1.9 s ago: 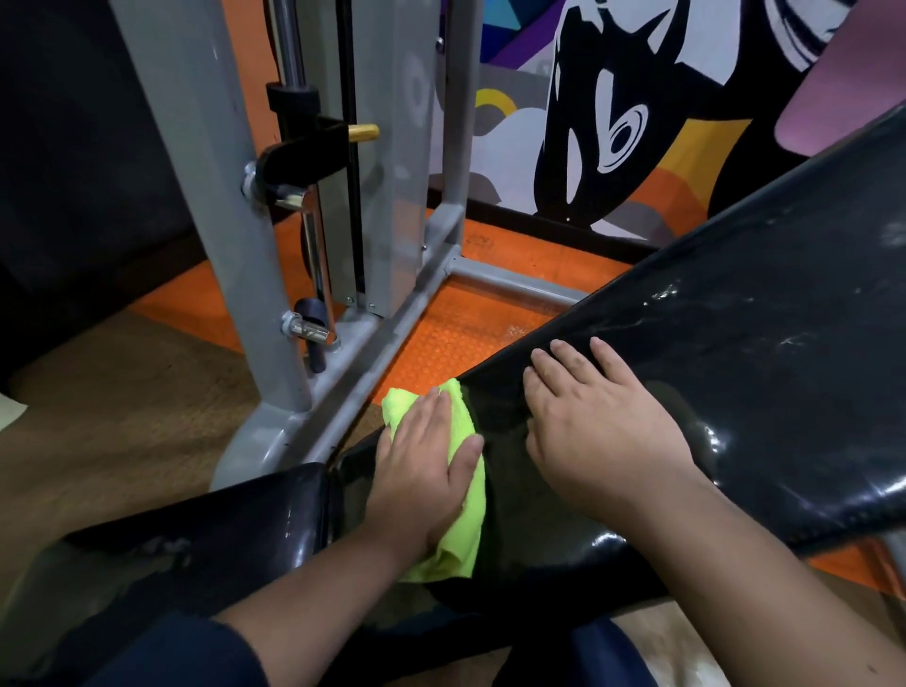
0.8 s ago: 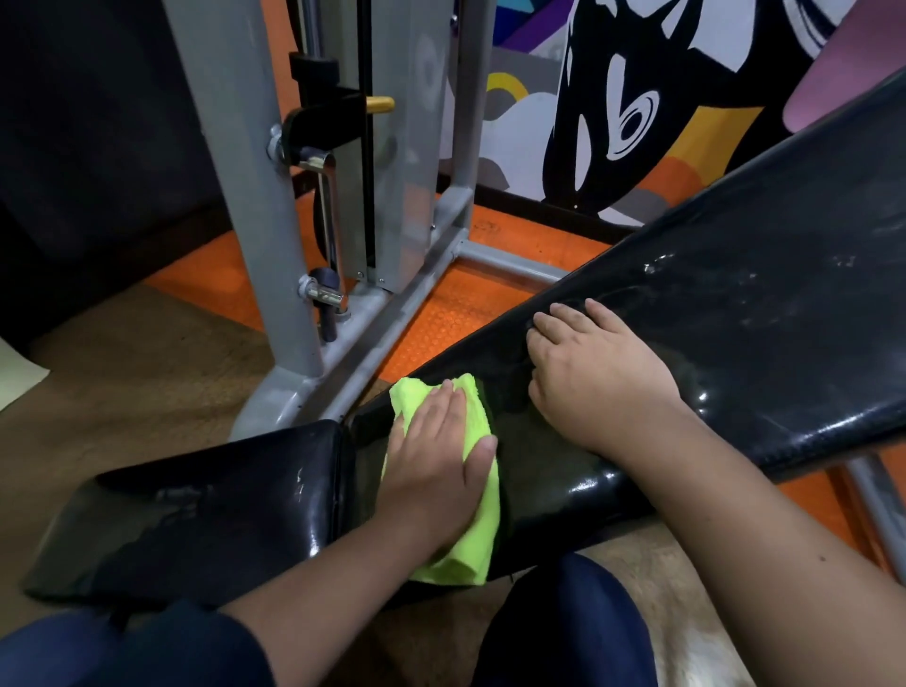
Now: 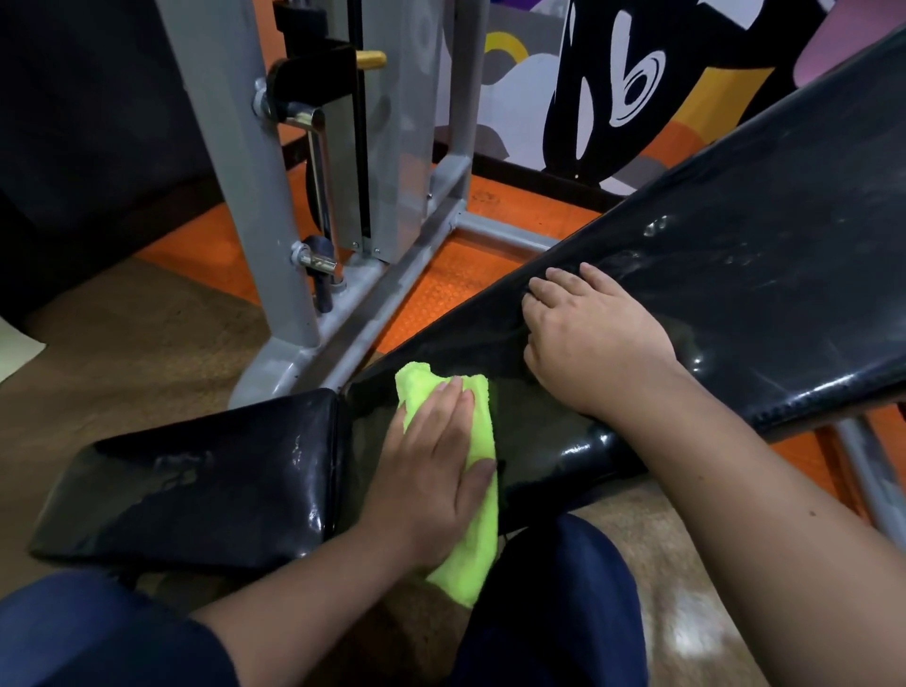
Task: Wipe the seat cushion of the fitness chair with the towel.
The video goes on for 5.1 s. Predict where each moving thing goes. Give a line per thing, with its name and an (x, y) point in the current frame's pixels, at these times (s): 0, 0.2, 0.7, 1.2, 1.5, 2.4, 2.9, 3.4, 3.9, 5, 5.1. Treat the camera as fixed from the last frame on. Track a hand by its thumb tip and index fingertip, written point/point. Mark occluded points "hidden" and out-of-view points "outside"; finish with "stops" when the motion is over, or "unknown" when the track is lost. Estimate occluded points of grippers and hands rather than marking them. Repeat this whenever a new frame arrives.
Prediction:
neon green towel: (450, 482) (460, 483) (453, 487) (446, 498) (431, 489) (422, 453) (427, 437) (426, 424) (424, 389) (422, 372) (420, 384)
left hand: (486, 452)/(467, 392) (501, 447)/(474, 388) (506, 537)/(476, 420) (498, 524)/(473, 435) (473, 474)/(457, 408) (451, 413)/(445, 362) (444, 383)/(443, 348) (442, 365)/(422, 344) (444, 331)/(424, 318) (436, 303)/(436, 324) (430, 325)/(426, 325)
right hand: (525, 332)/(525, 288) (525, 332)/(525, 291) (524, 328)/(523, 292) (527, 332)/(526, 296) (493, 334)/(494, 297) (484, 340)/(479, 307) stops

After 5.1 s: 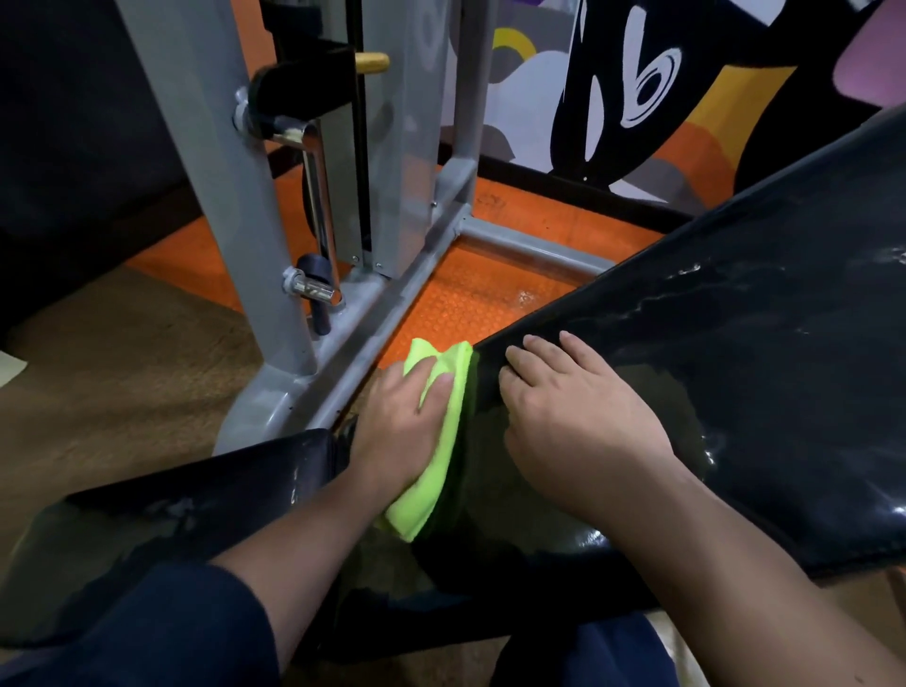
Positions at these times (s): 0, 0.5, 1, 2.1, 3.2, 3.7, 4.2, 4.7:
neon green towel: (429, 436) (417, 454) (410, 483) (422, 555) (430, 618) (431, 605) (382, 626) (389, 607)
left hand: (440, 371)/(435, 364) (433, 391)/(422, 372) (429, 426)/(408, 392) (456, 507)/(433, 441) (464, 607)/(440, 503) (471, 655)/(444, 534) (391, 600)/(383, 519) (403, 567)/(393, 490)
right hand: (508, 399)/(494, 354) (508, 396)/(496, 356) (506, 399)/(495, 360) (502, 409)/(499, 369) (507, 407)/(503, 378) (504, 406)/(498, 371) (437, 467)/(437, 426) (434, 454)/(429, 399)

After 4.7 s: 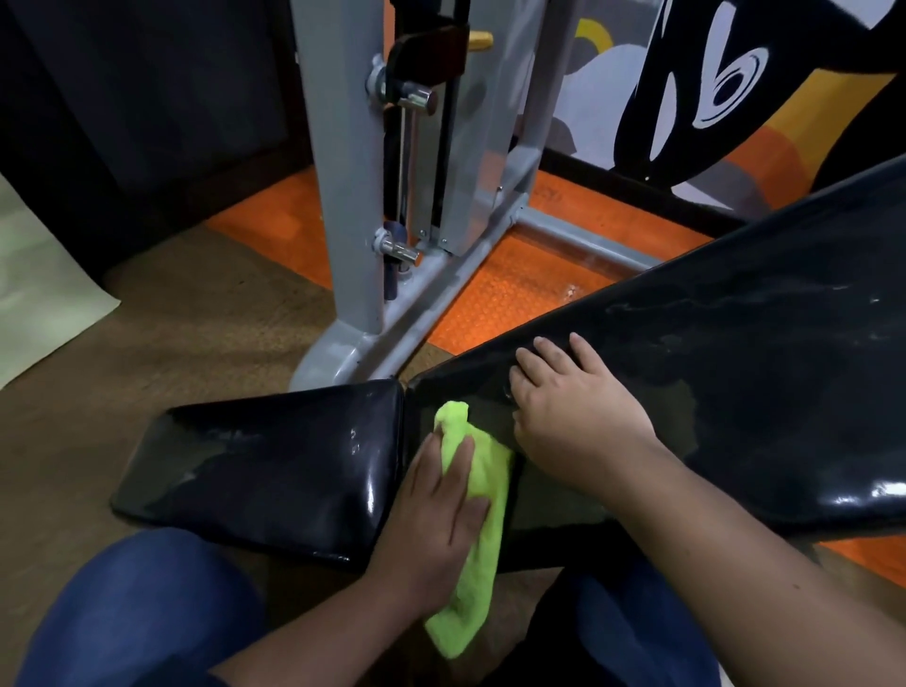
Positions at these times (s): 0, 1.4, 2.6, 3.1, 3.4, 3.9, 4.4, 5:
neon green towel: (464, 527) (461, 438) (461, 397) (455, 412) (452, 436) (448, 455) (444, 474) (446, 503)
left hand: (481, 493)/(470, 431) (480, 391)/(470, 361) (478, 330)/(481, 349) (468, 356)/(461, 348) (467, 382)/(457, 359) (463, 403)/(448, 374) (461, 424)/(449, 390) (468, 449)/(454, 412)

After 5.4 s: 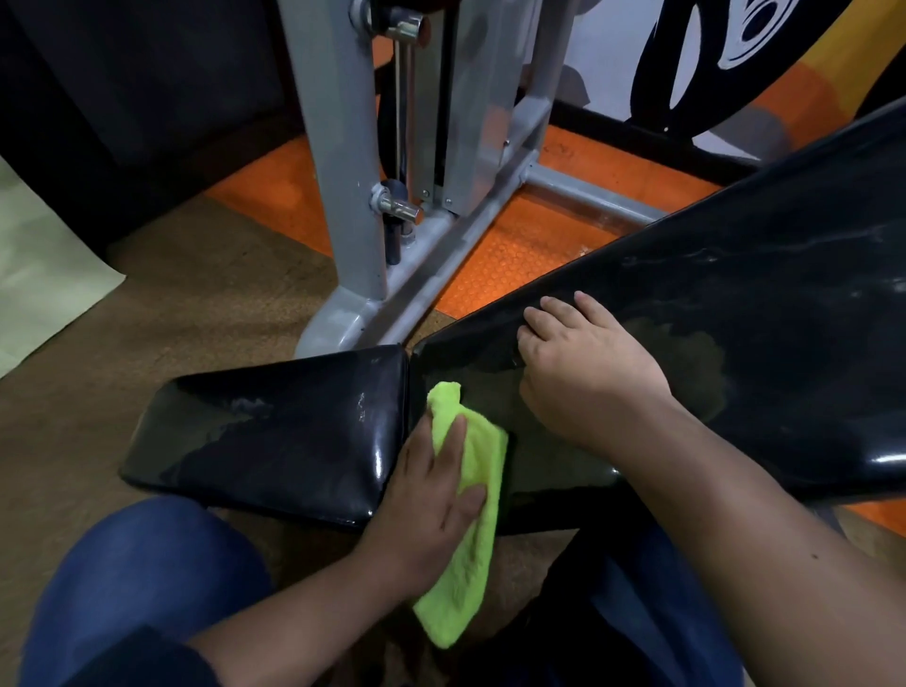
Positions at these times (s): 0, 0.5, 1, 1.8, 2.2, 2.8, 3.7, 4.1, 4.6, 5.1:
neon green towel: (462, 510) (460, 510) (455, 506) (440, 503) (436, 443) (440, 396) (368, 390) (349, 388) (356, 421) (351, 454)
left hand: (478, 474)/(459, 406) (491, 541)/(455, 438) (426, 546)/(452, 455) (447, 443)/(433, 404) (440, 380)/(426, 359) (449, 338)/(448, 332) (381, 348)/(378, 340) (368, 338)/(358, 347) (390, 392)/(387, 367) (380, 421)/(387, 390)
right hand: (530, 357)/(517, 317) (527, 356)/(518, 316) (525, 358)/(518, 317) (533, 364)/(526, 328) (524, 353)/(514, 312) (527, 359)/(521, 323) (534, 368)/(532, 329) stops

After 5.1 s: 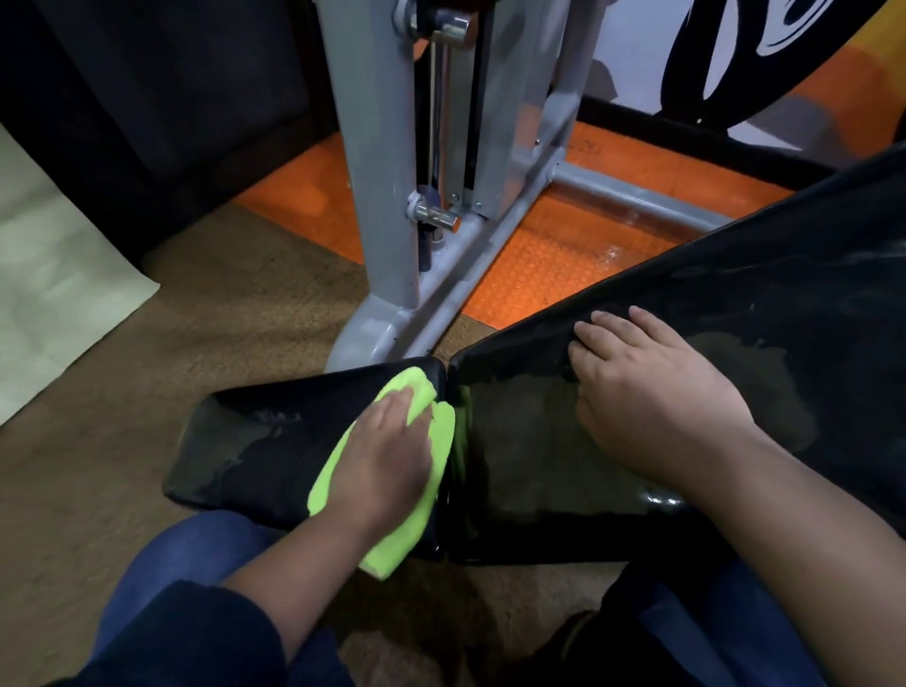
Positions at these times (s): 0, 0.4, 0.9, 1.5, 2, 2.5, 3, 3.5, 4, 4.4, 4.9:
neon green towel: (389, 470) (365, 472) (386, 513) (379, 530) (371, 513) (367, 521) (361, 500) (352, 467) (351, 446) (360, 437) (343, 420)
left hand: (419, 437)/(424, 404) (390, 437)/(396, 402) (426, 494)/(422, 451) (407, 527)/(409, 477) (383, 556)/(404, 486) (397, 517)/(392, 458) (384, 479)/(382, 435) (386, 430)/(377, 392) (380, 407)/(372, 378) (383, 396)/(377, 372) (366, 377)/(357, 366)
right hand: (591, 389)/(586, 350) (578, 376)/(567, 328) (484, 428)/(476, 402) (480, 430)/(469, 402) (477, 433)/(468, 404) (472, 433)/(465, 409) (471, 435)/(461, 406) (466, 438)/(457, 402) (468, 437)/(461, 407) (470, 437)/(468, 417) (472, 436)/(471, 416)

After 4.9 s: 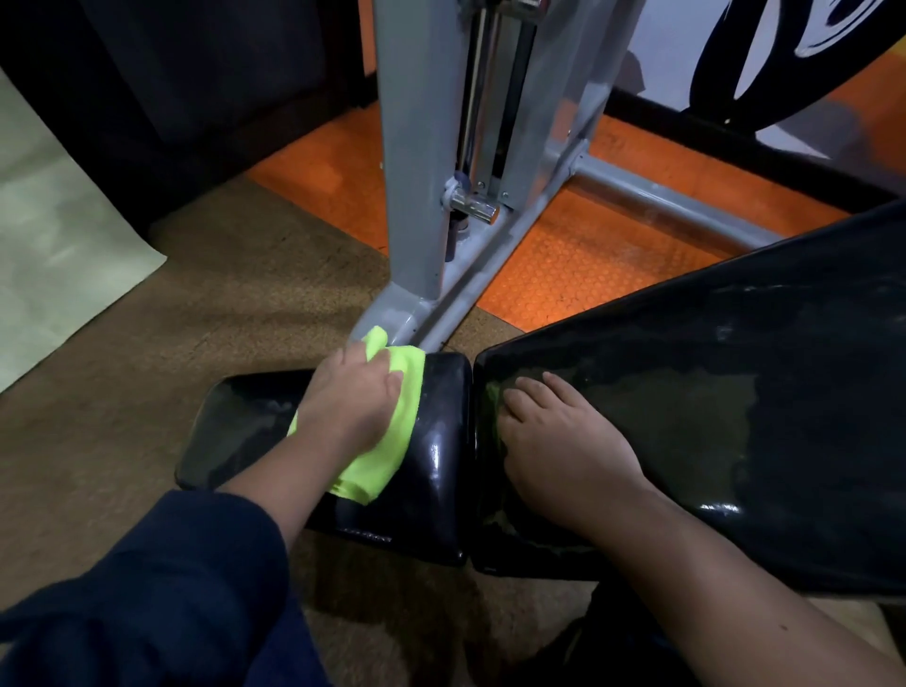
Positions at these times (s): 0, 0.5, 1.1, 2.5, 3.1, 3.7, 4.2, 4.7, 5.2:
neon green towel: (365, 415) (351, 433) (356, 450) (347, 494) (342, 513) (311, 510) (311, 485) (313, 460) (323, 440)
left hand: (392, 372)/(381, 359) (380, 391)/(367, 361) (389, 412)/(378, 376) (383, 464)/(367, 416) (376, 504)/(354, 439) (354, 501)/(350, 438) (347, 454)/(345, 402) (343, 422)/(335, 383) (356, 396)/(345, 371)
right hand: (508, 444)/(504, 421) (505, 444)/(499, 416) (505, 448)/(499, 417) (504, 446)/(494, 411) (509, 449)/(504, 423) (510, 450)/(504, 424) (509, 451)/(499, 418) (508, 457)/(502, 416) (515, 465)/(517, 434)

